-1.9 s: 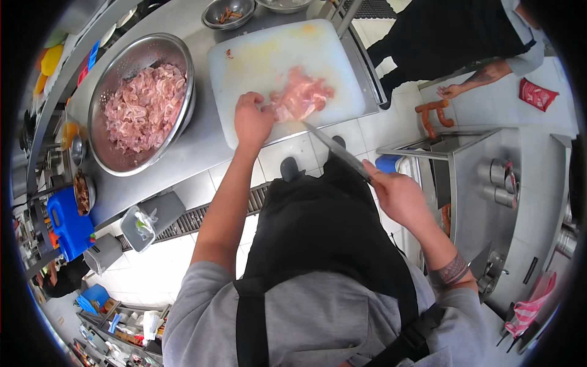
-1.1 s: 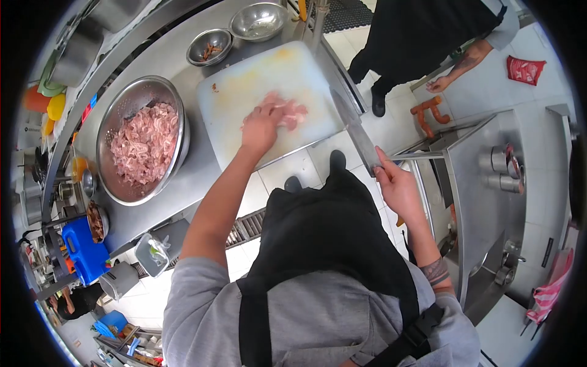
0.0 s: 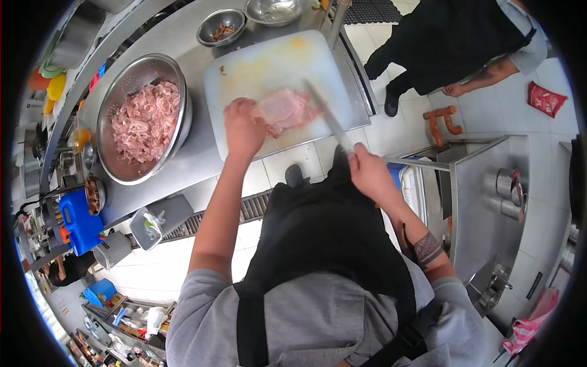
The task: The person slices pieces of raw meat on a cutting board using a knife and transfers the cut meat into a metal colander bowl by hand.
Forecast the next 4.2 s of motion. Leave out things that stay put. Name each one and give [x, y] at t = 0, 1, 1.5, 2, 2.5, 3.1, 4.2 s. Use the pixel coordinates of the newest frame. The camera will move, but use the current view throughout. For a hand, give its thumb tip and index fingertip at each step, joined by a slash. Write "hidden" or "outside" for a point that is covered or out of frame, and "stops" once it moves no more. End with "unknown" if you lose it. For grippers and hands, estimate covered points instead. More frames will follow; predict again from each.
chef's knife with yellow handle: [338, 134] [349, 140] [331, 101] [321, 110] [333, 130] [303, 92] [299, 93]
large piece of raw meat: [284, 110] [279, 111] [276, 108] [275, 110] [271, 111] [273, 107] [269, 111]
left hand: [256, 115]/[252, 101] [328, 109]/[324, 109] [315, 110]/[316, 107] [316, 113]/[316, 110] [299, 107]/[298, 97] [303, 113]/[303, 102] [299, 108]/[298, 98]
right hand: [354, 153]/[359, 154] [365, 169]/[367, 165] [352, 132]/[351, 125] [341, 140]/[341, 134] [355, 159]/[355, 153] [322, 114]/[321, 110] [317, 117]/[317, 110]

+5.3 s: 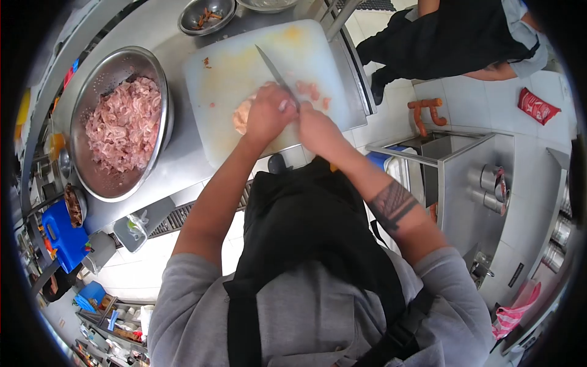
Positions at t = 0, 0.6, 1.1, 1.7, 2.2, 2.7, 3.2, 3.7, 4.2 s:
chef's knife with yellow handle: [288, 91] [304, 98] [308, 128] [284, 94] [309, 122] [297, 89] [308, 123] [280, 80] [307, 127]
large piece of raw meat: [257, 108] [265, 115] [254, 120] [253, 117] [256, 118] [257, 115] [255, 117] [260, 119] [249, 122]
small pile of meat slices: [312, 93] [311, 92] [302, 85] stops
left hand: [288, 105]/[287, 99] [262, 126]/[256, 113] [278, 111]/[272, 99] [279, 112]/[279, 102] [275, 106]/[275, 96] [275, 110]/[272, 92] [277, 107]/[272, 99] [271, 117]/[264, 107] [276, 116]/[271, 108]
right hand: [305, 123]/[305, 114] [317, 124]/[325, 123] [331, 150]/[333, 148] [307, 113]/[305, 106] [336, 147]/[334, 140] [313, 109]/[314, 101] [334, 146]/[334, 141] [306, 99]/[306, 93] [331, 151]/[329, 144]

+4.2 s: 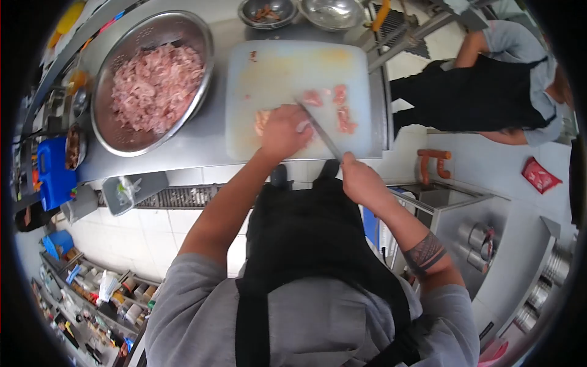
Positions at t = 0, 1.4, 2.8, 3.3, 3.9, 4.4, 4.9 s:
chef's knife with yellow handle: [330, 145] [300, 111] [323, 88] [327, 149] [294, 115] [313, 126] [346, 150]
left hand: [305, 126]/[303, 118] [304, 129]/[304, 121] [295, 132]/[295, 124] [292, 133]/[293, 126] [296, 135]/[297, 127] [292, 128]/[288, 118] [293, 130]/[290, 120]
right hand: [346, 173]/[346, 166] [324, 145]/[322, 137] [336, 113]/[334, 92] [349, 176]/[349, 169] [311, 142]/[312, 134] [327, 151]/[330, 143] [361, 172]/[366, 170]

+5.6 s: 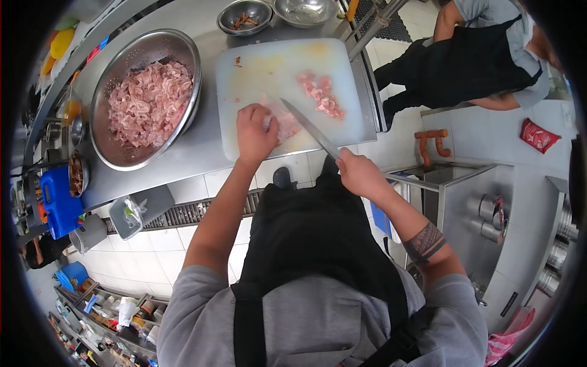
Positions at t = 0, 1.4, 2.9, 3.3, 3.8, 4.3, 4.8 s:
chef's knife with yellow handle: [324, 141] [318, 150] [296, 136] [301, 145] [277, 118] [307, 149] [275, 117]
large piece of raw meat: [278, 122] [270, 116] [271, 130] stops
left hand: [274, 124]/[271, 114] [284, 125]/[283, 115] [276, 129]/[276, 119] [270, 123]/[267, 114] [269, 125]/[269, 115] [271, 129]/[270, 119] [270, 127]/[270, 121]
right hand: [344, 158]/[348, 157] [340, 178]/[340, 172] [313, 158]/[315, 154] [325, 168]/[325, 162] [298, 141]/[298, 134] [325, 169]/[331, 167] [299, 143]/[295, 129]

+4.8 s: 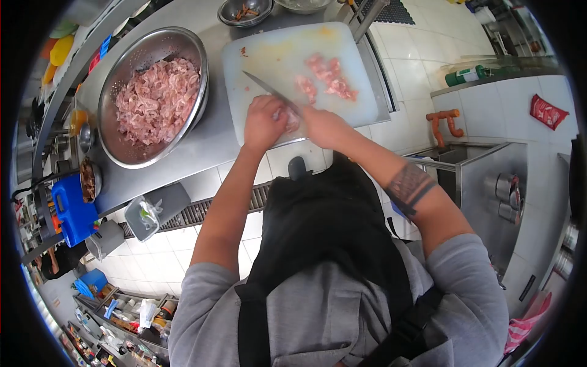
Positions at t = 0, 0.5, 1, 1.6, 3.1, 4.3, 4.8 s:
chef's knife with yellow handle: [286, 102] [328, 108] [336, 111] [336, 124] [331, 107] [311, 109] [345, 128]
large piece of raw meat: [283, 117] [279, 115] [301, 98] [292, 104] [298, 97] [293, 107] [290, 111]
left hand: [282, 112]/[282, 106] [272, 111]/[261, 103] [298, 85]/[301, 79] [297, 103]/[296, 94] [308, 96]/[305, 92] [298, 109]/[297, 100] [294, 109]/[290, 101]
right hand: [313, 126]/[308, 113] [342, 125]/[345, 126] [346, 128]/[351, 131] [354, 143]/[358, 141] [354, 129]/[352, 125] [334, 129]/[333, 125] [364, 147]/[369, 145]

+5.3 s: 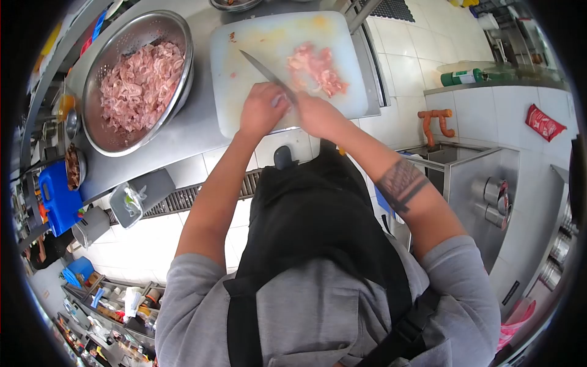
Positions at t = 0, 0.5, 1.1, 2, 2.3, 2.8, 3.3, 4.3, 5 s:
chef's knife with yellow handle: [284, 89] [332, 116] [279, 94] [273, 92] [307, 106] [266, 94] [302, 127] [296, 131] [289, 122]
large piece of raw meat: [277, 100] [275, 102] [272, 101] [267, 103] [268, 109] [266, 110] [266, 113] [257, 117] [252, 120]
left hand: [283, 101]/[281, 91] [280, 102]/[276, 93] [277, 102]/[275, 93] [274, 106]/[272, 98] [268, 107]/[264, 99] [271, 111]/[268, 103] [265, 115]/[262, 105] [262, 116]/[259, 109] [257, 120]/[252, 112]
right hand: [303, 109]/[302, 103] [346, 138]/[353, 137] [305, 117]/[303, 111] [295, 113]/[294, 107] [326, 124]/[329, 121] [290, 115]/[288, 106] [329, 147]/[330, 142] [323, 152]/[326, 147] [309, 140]/[314, 136]

